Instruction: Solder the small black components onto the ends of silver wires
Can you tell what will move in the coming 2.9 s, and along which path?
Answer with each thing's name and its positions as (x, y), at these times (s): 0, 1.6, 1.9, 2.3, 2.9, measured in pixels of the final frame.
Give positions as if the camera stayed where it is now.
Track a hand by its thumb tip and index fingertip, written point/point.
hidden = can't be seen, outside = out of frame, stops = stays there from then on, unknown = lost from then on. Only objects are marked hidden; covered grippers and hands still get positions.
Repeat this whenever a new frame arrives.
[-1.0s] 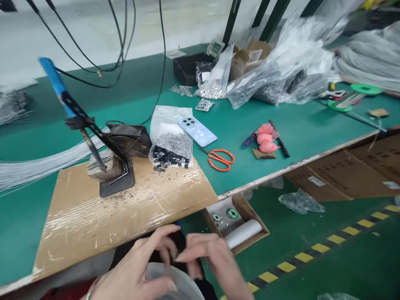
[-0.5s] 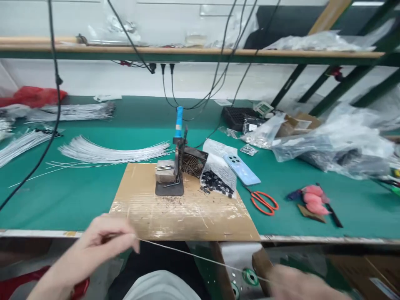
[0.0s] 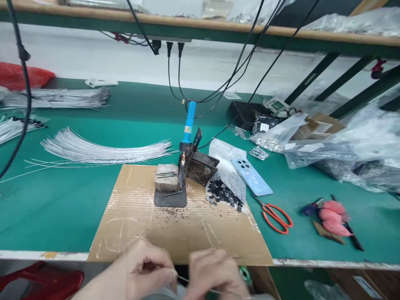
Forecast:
pile of small black components: (223, 193) (223, 207) (223, 208) (221, 203) (217, 199)
left hand: (176, 269)/(167, 297) (171, 230)/(168, 244) (171, 228)/(168, 242) stops
right hand: (203, 288)/outside (222, 152)/(226, 157) (211, 152)/(214, 149) (227, 144)/(229, 145) (217, 191)/(220, 179)

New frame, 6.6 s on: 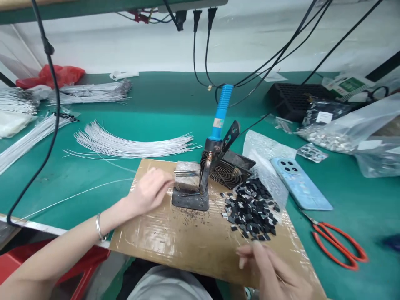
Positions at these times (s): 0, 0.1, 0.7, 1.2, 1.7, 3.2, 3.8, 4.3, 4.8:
thin solder wire: hidden (234, 236) (230, 255) (227, 253) (228, 249) hidden (227, 244) (229, 242) (227, 240)
pair of long silver wires: (109, 181) (118, 188) (120, 202) (123, 199) (120, 206) (129, 198) (128, 200) (128, 200) (128, 203)
left hand: (170, 180)/(174, 184) (174, 201)/(181, 205) (181, 229)/(185, 235) (181, 224)/(189, 227) (187, 238)/(190, 238) (197, 226)/(196, 238) (199, 228)/(197, 239) (199, 221)/(198, 231) (197, 221)/(193, 233)

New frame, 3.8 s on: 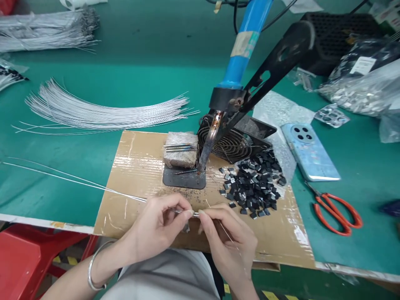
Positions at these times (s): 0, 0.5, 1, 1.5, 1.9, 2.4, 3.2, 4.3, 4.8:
pair of long silver wires: (100, 187) (99, 189) (99, 192) (99, 193) (97, 192) (98, 197) (97, 200) stops
right hand: (201, 214)/(198, 225) (205, 209)/(197, 208) (198, 210)/(193, 209) (201, 210)/(196, 215) (200, 210)/(194, 214) (200, 207)/(193, 211) (200, 206)/(195, 210) (197, 211)/(194, 211) (197, 210)/(193, 211)

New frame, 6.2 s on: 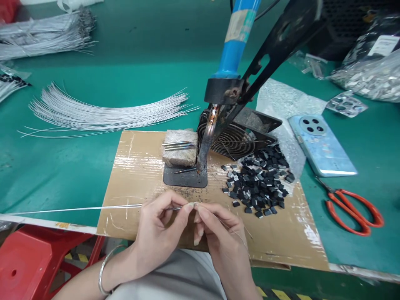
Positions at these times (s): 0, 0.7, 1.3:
thin solder wire: (227, 225) (257, 221) (245, 223)
single small black component: hidden (228, 190) (207, 204)
left hand: (188, 204)/(188, 216) (186, 202)/(189, 208) (186, 202)/(191, 208)
right hand: (200, 210)/(194, 212) (232, 191)/(231, 192) (210, 200)/(209, 203)

